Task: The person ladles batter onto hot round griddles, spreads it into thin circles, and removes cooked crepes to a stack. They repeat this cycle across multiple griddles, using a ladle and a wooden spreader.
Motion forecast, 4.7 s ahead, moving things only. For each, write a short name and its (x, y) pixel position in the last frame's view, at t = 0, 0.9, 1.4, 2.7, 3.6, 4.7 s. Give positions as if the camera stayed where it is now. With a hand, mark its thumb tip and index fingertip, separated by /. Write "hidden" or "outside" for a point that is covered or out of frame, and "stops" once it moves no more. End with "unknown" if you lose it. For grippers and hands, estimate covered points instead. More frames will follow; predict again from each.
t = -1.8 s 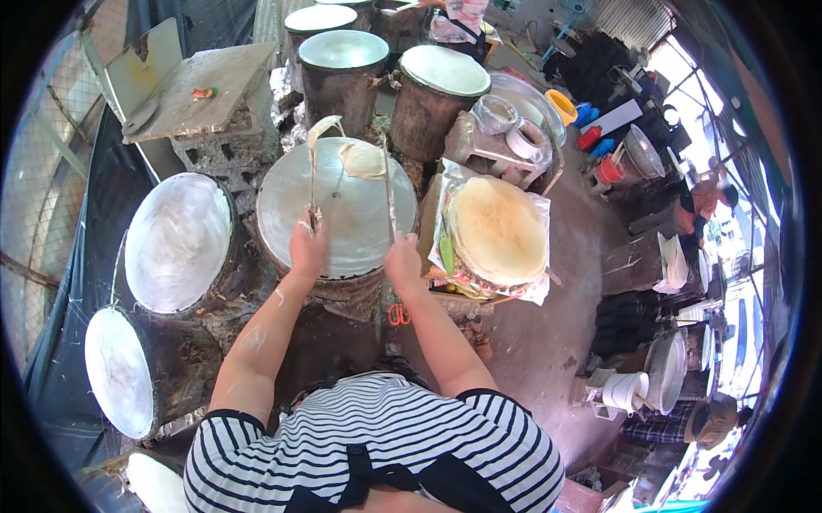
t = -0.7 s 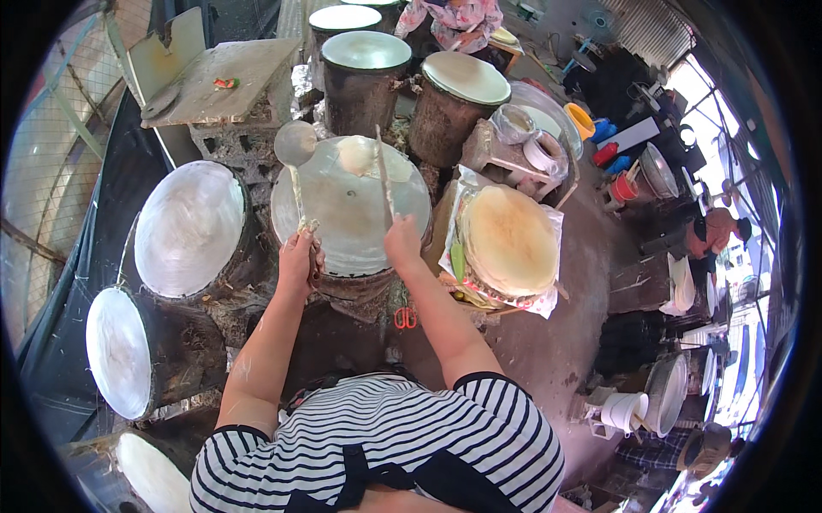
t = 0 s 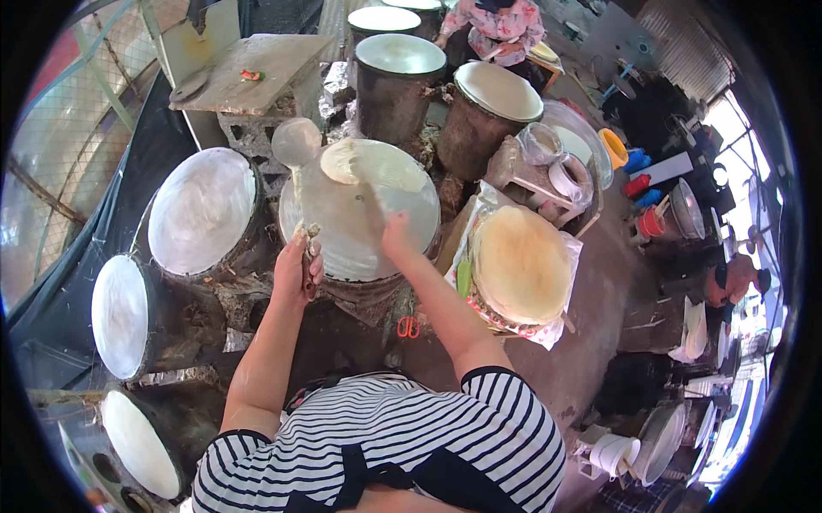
metal ladle: (298, 190) (283, 200) (270, 206) (229, 241) (274, 236) (337, 228)
long flat wooden-handled spreader: (376, 205) (360, 180) (359, 184) (306, 277) (334, 285) (403, 269)
left hand: (303, 233)/(315, 233) (291, 250)/(304, 254) (278, 258)/(287, 264) (223, 291)/(233, 306) (258, 276)/(268, 288) (319, 269)/(337, 270)
right hand: (391, 224)/(390, 218) (392, 211)/(388, 205) (393, 198)/(386, 194) (305, 295)/(294, 304) (337, 305)/(329, 323) (416, 291)/(412, 313)

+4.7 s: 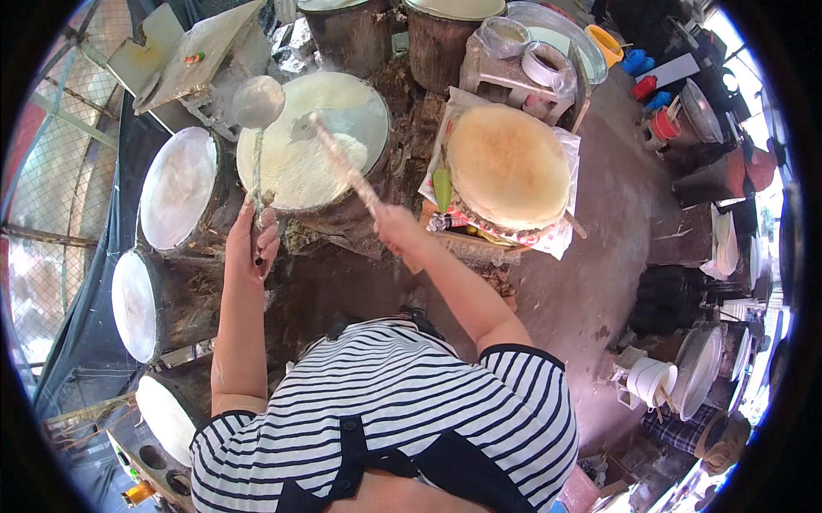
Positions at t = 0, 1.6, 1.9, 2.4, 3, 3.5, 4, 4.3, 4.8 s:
metal ladle: (257, 156) (276, 160) (283, 159) (278, 165) (268, 170) (259, 169) (258, 176) (209, 186) (204, 160)
long flat wooden-handled spreader: (360, 186) (367, 101) (385, 116) (355, 132) (343, 147) (321, 151) (288, 204) (308, 169) (373, 131)
left hand: (248, 198)/(268, 195) (272, 198)/(284, 205) (280, 196)/(291, 206) (288, 204)/(295, 219) (284, 204)/(290, 217) (276, 204)/(281, 207) (271, 205)/(277, 211) (193, 203)/(189, 215) (190, 204)/(202, 196)
right hand: (377, 205)/(379, 230) (393, 137)/(395, 130) (393, 161)/(398, 148) (380, 172)/(382, 160) (366, 188)/(371, 169) (348, 179)/(346, 161) (287, 233)/(293, 219) (324, 225)/(330, 206) (381, 163)/(377, 147)

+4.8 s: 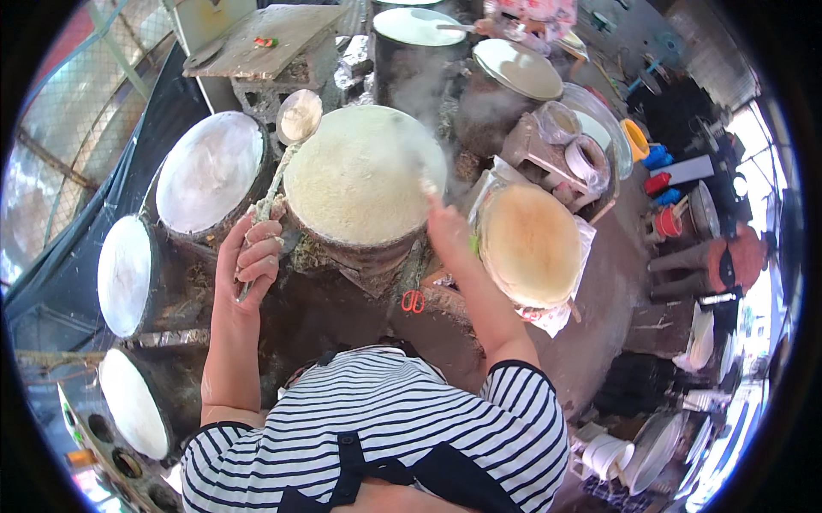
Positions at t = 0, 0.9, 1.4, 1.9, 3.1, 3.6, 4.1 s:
metal ladle: (279, 173) outside outside (371, 512) outside outside (122, 354)
long flat wooden-handled spreader: (426, 186) (305, 488) outside (348, 507) outside (296, 510) (218, 255)
left hand: (248, 215)/(268, 214) outside (404, 507)/(407, 502) (376, 505)/(376, 503) outside outside (146, 417)/(154, 403)
right hand: (426, 220)/(426, 203) (322, 455)/(318, 456) (334, 505)/(334, 501) (332, 495)/(332, 491) (338, 500)/(342, 496) (296, 469)/(301, 471) (258, 287)/(255, 288)

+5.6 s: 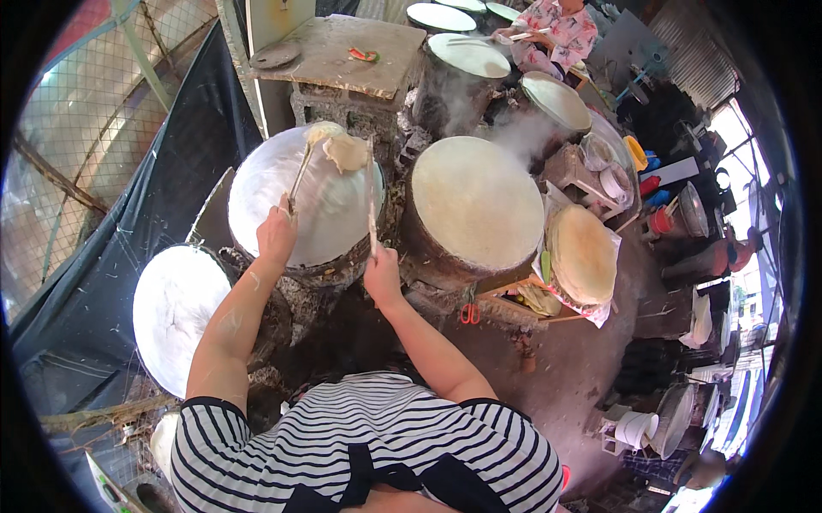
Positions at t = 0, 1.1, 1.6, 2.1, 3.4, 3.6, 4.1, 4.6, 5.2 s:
metal ladle: (303, 167) (260, 182) (250, 191) (230, 205) (225, 229) (223, 233) (213, 249) (208, 256) (199, 281)
long flat wooden-handled spreader: (372, 205) (337, 176) (315, 177) (337, 183) (312, 162) (297, 188) (302, 195) (301, 196) (312, 218)
left hand: (295, 216)/(286, 195) (280, 230)/(282, 232) (270, 240)/(273, 244) (259, 253)/(263, 256) (256, 272)/(261, 275) (255, 273)/(259, 275) (250, 285)/(255, 288) (241, 290)/(248, 294) (233, 319)/(241, 323)
right hand: (369, 258)/(372, 245) (347, 220)/(349, 209) (334, 227)/(335, 212) (337, 217)/(340, 205) (340, 199)/(335, 189) (338, 210)/(331, 202) (348, 202)/(340, 202) (357, 181)/(352, 186) (371, 215)/(368, 206)

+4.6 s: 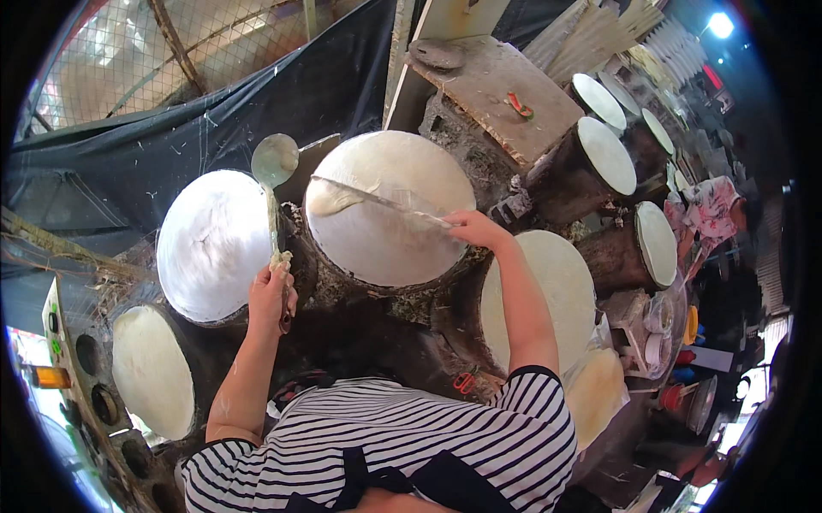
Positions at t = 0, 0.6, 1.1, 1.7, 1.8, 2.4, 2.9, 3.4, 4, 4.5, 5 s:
metal ladle: (272, 212) (250, 229) (235, 229) (256, 228) (263, 231) (281, 246) (304, 263) (315, 261) (301, 240) (281, 238) (310, 238)
long flat wooden-handled spreader: (392, 205) (389, 233) (316, 268) (335, 287) (323, 277) (331, 274) (362, 286) (419, 265) (409, 263) (462, 206) (455, 250)
left hand: (285, 263)/(289, 269) (261, 282)/(267, 289) (239, 284)/(244, 288) (255, 280)/(258, 285) (260, 282)/(263, 287) (281, 294)/(282, 299) (303, 310)/(302, 317) (317, 309)/(316, 318) (300, 289)/(299, 297) (276, 280)/(278, 292) (305, 286)/(303, 296)
right hand: (451, 226)/(443, 226) (443, 267)/(446, 256) (310, 284)/(295, 293) (325, 305)/(309, 315) (317, 295)/(302, 308) (331, 298)/(325, 314) (370, 309)/(360, 329) (410, 308)/(415, 301) (427, 311)/(429, 291) (460, 262)/(465, 258) (445, 285)/(458, 267)

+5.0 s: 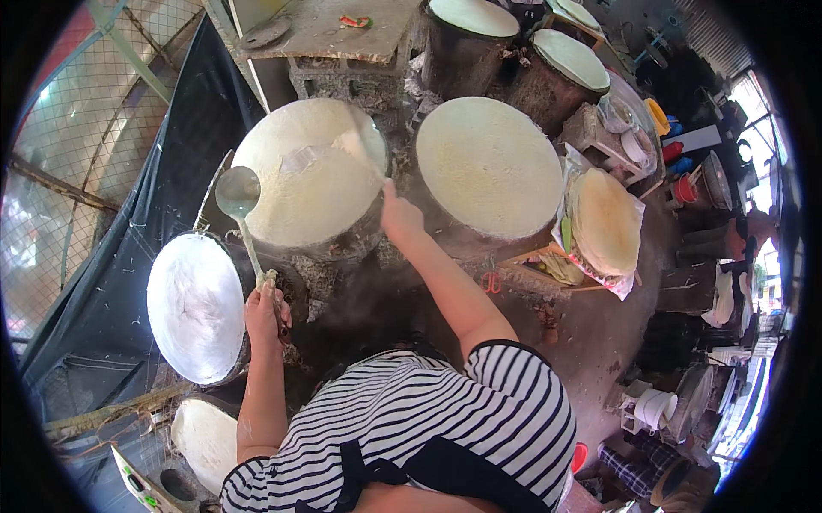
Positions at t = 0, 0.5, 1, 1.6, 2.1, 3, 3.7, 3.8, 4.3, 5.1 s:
metal ladle: (247, 240) (255, 242) (251, 246) (263, 187) (247, 236) (215, 325) outside outside outside outside
long flat wooden-handled spreader: (376, 167) (369, 168) (353, 164) (362, 212) (274, 217) (297, 167) (289, 273) (283, 373) outside outside
thin round cooked crepe: (207, 444) (207, 444) (207, 444) (207, 444) (207, 444) (207, 444) (207, 444) (207, 444) (207, 444) (177, 464)
left hand: (270, 281)/(275, 290) (275, 283)/(280, 293) (274, 283)/(279, 293) (273, 227)/(264, 216) (238, 245)/(247, 247) (230, 374)/(242, 358) outside outside outside outside
right hand: (390, 201)/(390, 179) (386, 206)/(384, 181) (379, 211)/(374, 194) (366, 240)/(367, 219) (307, 265)/(305, 246) (359, 182)/(344, 169) (328, 285)/(310, 275) (330, 373)/(306, 365) outside (178, 461)/(178, 457)

